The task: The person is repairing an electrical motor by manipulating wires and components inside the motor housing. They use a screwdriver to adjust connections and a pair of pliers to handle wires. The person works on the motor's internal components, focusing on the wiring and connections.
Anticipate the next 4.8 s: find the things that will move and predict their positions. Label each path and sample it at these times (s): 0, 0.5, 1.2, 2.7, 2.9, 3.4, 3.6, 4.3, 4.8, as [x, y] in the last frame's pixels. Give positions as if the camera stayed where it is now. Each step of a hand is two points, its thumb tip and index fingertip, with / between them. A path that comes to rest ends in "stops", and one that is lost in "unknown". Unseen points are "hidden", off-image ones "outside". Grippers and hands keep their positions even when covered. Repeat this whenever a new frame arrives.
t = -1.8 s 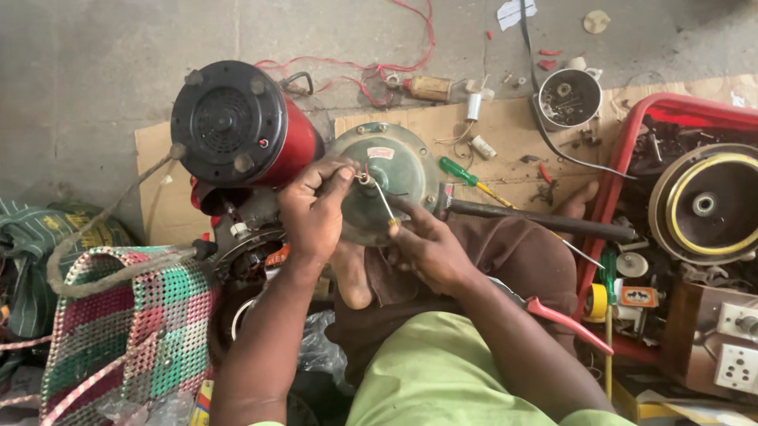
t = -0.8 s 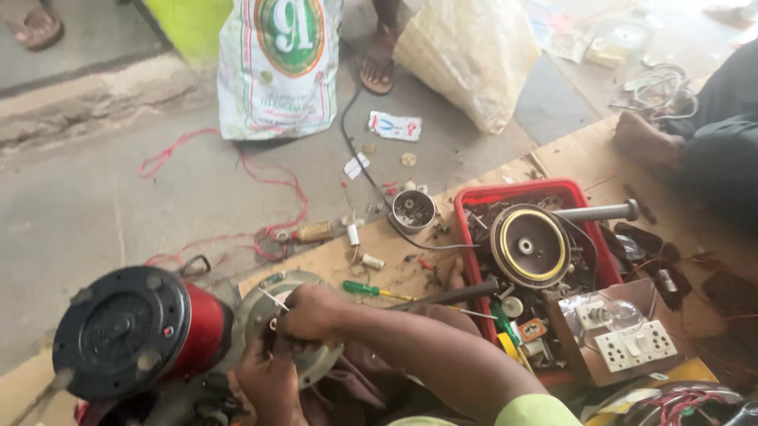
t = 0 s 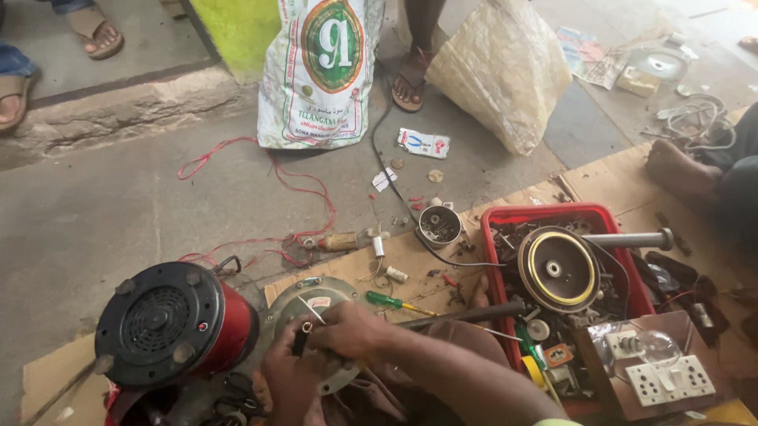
round green motor housing: [315, 333] [318, 333] [314, 333] [319, 332] [319, 333] [329, 327] [329, 328] [311, 338] [308, 338]
small yellow-handled screwdriver: [322, 321] [336, 313] [314, 322] [307, 316] [310, 316] [411, 311] [392, 307] [334, 317] [346, 327]
left hand: [316, 342]/[313, 319] [306, 326]/[304, 316] [287, 323]/[286, 318] [311, 332]/[314, 330] [315, 337]/[314, 330] [326, 316]/[319, 307] [325, 313]/[317, 308] [318, 336]/[307, 328] [313, 340]/[304, 328]
right hand: [315, 339]/[317, 348] [321, 335]/[314, 316] [297, 333]/[292, 322] [304, 328]/[300, 322] [307, 329]/[304, 321] [378, 276]/[377, 278] [366, 326]/[366, 304] [326, 328]/[332, 318] [332, 337]/[342, 337]

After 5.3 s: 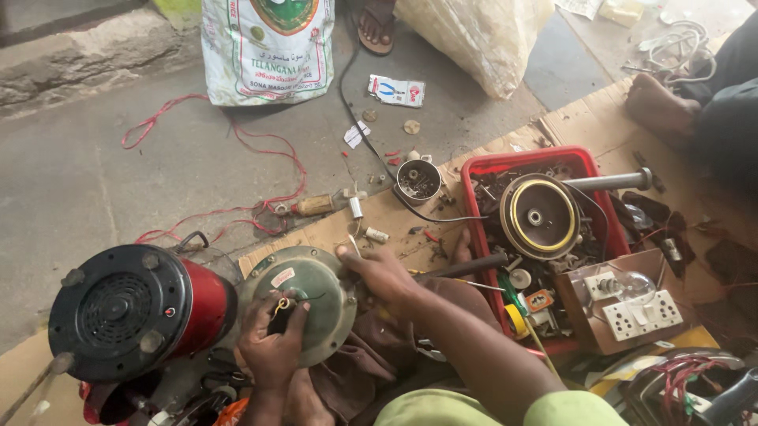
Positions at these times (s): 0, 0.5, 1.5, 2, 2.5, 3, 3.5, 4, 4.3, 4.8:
round green motor housing: [297, 306] [296, 307] [304, 307] [317, 295] [315, 294] [315, 291] stops
small yellow-handled screwdriver: [361, 258] [332, 302] [353, 326] [417, 318] [372, 301] [347, 268] [364, 282] [361, 281] [358, 274] [362, 268]
left hand: [303, 306]/[286, 295] [297, 317]/[286, 292] [308, 315]/[295, 294] [325, 308]/[306, 286] [329, 304]/[311, 278] [323, 300]/[306, 277] [326, 301]/[309, 276] stops
right hand: [336, 267]/[338, 284] [308, 315]/[310, 317] [327, 317]/[325, 321] [394, 315]/[398, 316] [340, 297]/[337, 288] [321, 267]/[319, 260] [342, 280]/[335, 276] [341, 284]/[335, 282] [341, 276]/[334, 280] [334, 273]/[337, 270]

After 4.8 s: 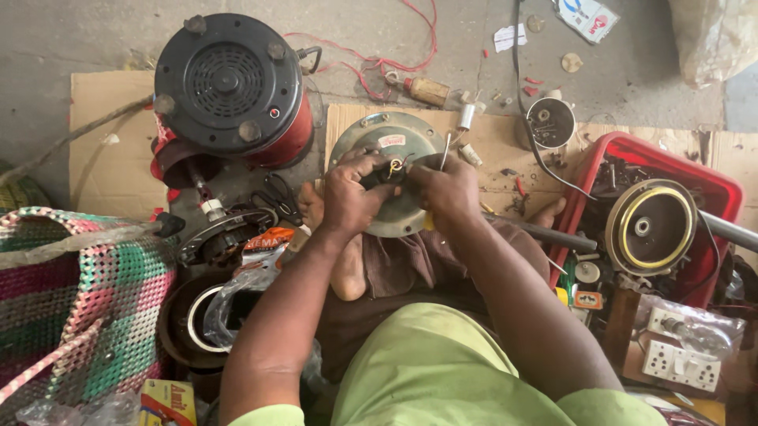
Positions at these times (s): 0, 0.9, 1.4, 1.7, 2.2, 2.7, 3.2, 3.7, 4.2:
small yellow-handled screwdriver: [439, 179] [432, 173] [436, 179] [434, 172] [429, 162] [436, 172] [422, 176] [427, 171] [408, 179]
left hand: [395, 190]/[392, 159] [397, 185]/[392, 154] [400, 182]/[395, 151] [401, 182]/[394, 150] [399, 179]/[394, 152] [401, 180]/[393, 152] [399, 183]/[392, 160] [393, 181]/[390, 158] [387, 158]/[390, 153]
right hand: [411, 168]/[414, 167] [408, 172]/[407, 169] [409, 169]/[411, 160] [416, 165]/[414, 158] [412, 168]/[404, 162] [410, 170]/[412, 161] [409, 173]/[407, 162] [403, 174]/[404, 164] [402, 181]/[401, 166]

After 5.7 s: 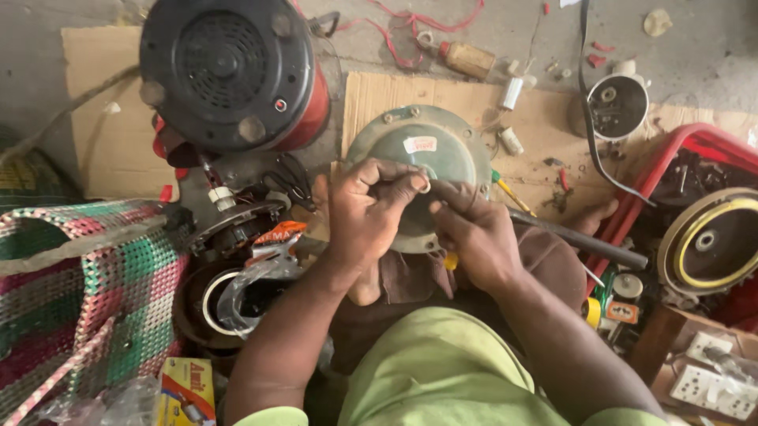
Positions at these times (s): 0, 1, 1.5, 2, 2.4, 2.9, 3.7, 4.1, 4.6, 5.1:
round green motor housing: [417, 178] [400, 155] [399, 169] [351, 154] [352, 154] [401, 167] [383, 171] [365, 165] [402, 173] [408, 177]
small yellow-handled screwdriver: [448, 246] [493, 217] [442, 213] [394, 202] [382, 197] [431, 209] [420, 203] [387, 197] [433, 209] [447, 215]
left hand: [421, 181]/[414, 174] [392, 152]/[394, 140] [384, 177]/[378, 138] [340, 157]/[341, 143] [342, 156]/[345, 142] [396, 175]/[401, 155] [386, 179]/[382, 160] [362, 172]/[362, 162] [397, 186]/[397, 168] [407, 189]/[411, 172]
right hand: [433, 209]/[424, 186] [499, 217]/[486, 194] [449, 224]/[437, 202] [393, 209]/[384, 191] [384, 205]/[376, 187] [435, 215]/[424, 198] [425, 220]/[418, 198] [390, 206]/[383, 193] [438, 221]/[430, 204] [448, 224]/[440, 210]

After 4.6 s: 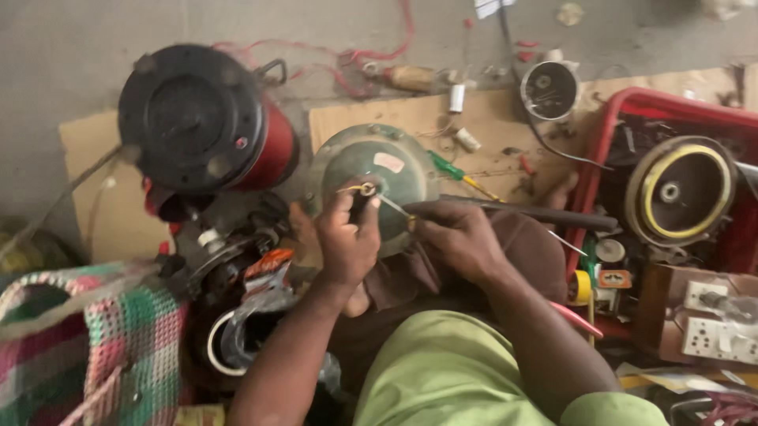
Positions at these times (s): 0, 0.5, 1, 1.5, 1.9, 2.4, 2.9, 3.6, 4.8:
round green motor housing: [373, 188] [377, 189] [376, 189] [376, 189] [376, 189] [343, 202] [358, 203] [376, 190] [375, 188]
small yellow-handled screwdriver: [410, 217] [423, 219] [424, 221] [424, 218] [424, 219] [379, 222] [403, 223] [437, 225] [419, 224]
left hand: [371, 202]/[368, 185] [379, 200]/[378, 185] [380, 201]/[379, 185] [381, 201]/[380, 185] [381, 201]/[379, 185] [343, 215]/[339, 203] [365, 211]/[359, 204] [381, 201]/[380, 183] [376, 201]/[377, 180]
right hand: [417, 227]/[407, 213] [425, 226]/[416, 216] [426, 229]/[418, 214] [426, 227]/[420, 214] [428, 229]/[421, 213] [388, 233]/[378, 217] [461, 226]/[451, 209] [445, 235]/[434, 219] [425, 236]/[417, 220]

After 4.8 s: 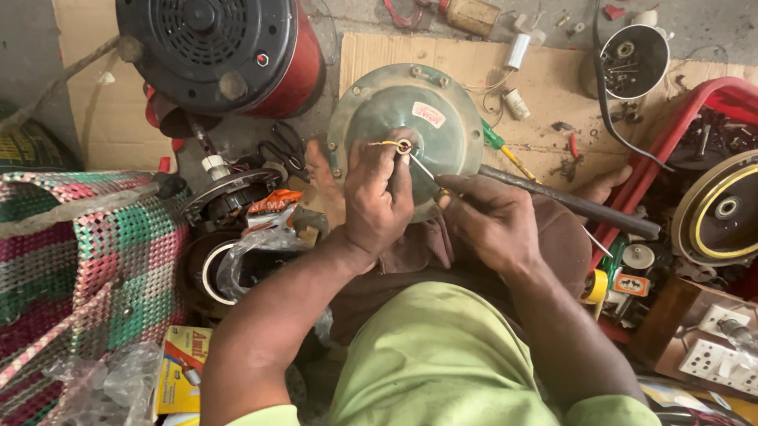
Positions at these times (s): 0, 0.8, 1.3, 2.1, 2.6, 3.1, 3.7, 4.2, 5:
round green motor housing: [405, 142] [402, 137] [405, 142] [416, 154] [416, 156] [411, 156] [391, 140] [402, 135] [419, 79]
small yellow-handled screwdriver: [442, 189] [425, 178] [432, 184] [506, 264] [491, 238] [455, 212] [409, 171] [498, 131] [577, 44]
left hand: [402, 156]/[409, 134] [398, 150]/[403, 119] [392, 138]/[396, 130] [428, 188]/[434, 182] [421, 191]/[425, 188] [402, 180]/[407, 172] [359, 138]/[364, 130] [380, 114]/[354, 98] [384, 55]/[348, 34]
right hand: [446, 203]/[440, 183] [431, 181]/[421, 164] [441, 190]/[427, 172] [484, 230]/[474, 225] [477, 239]/[473, 231] [458, 222]/[453, 220] [411, 176]/[410, 176] [475, 131]/[474, 137] [538, 37]/[534, 53]

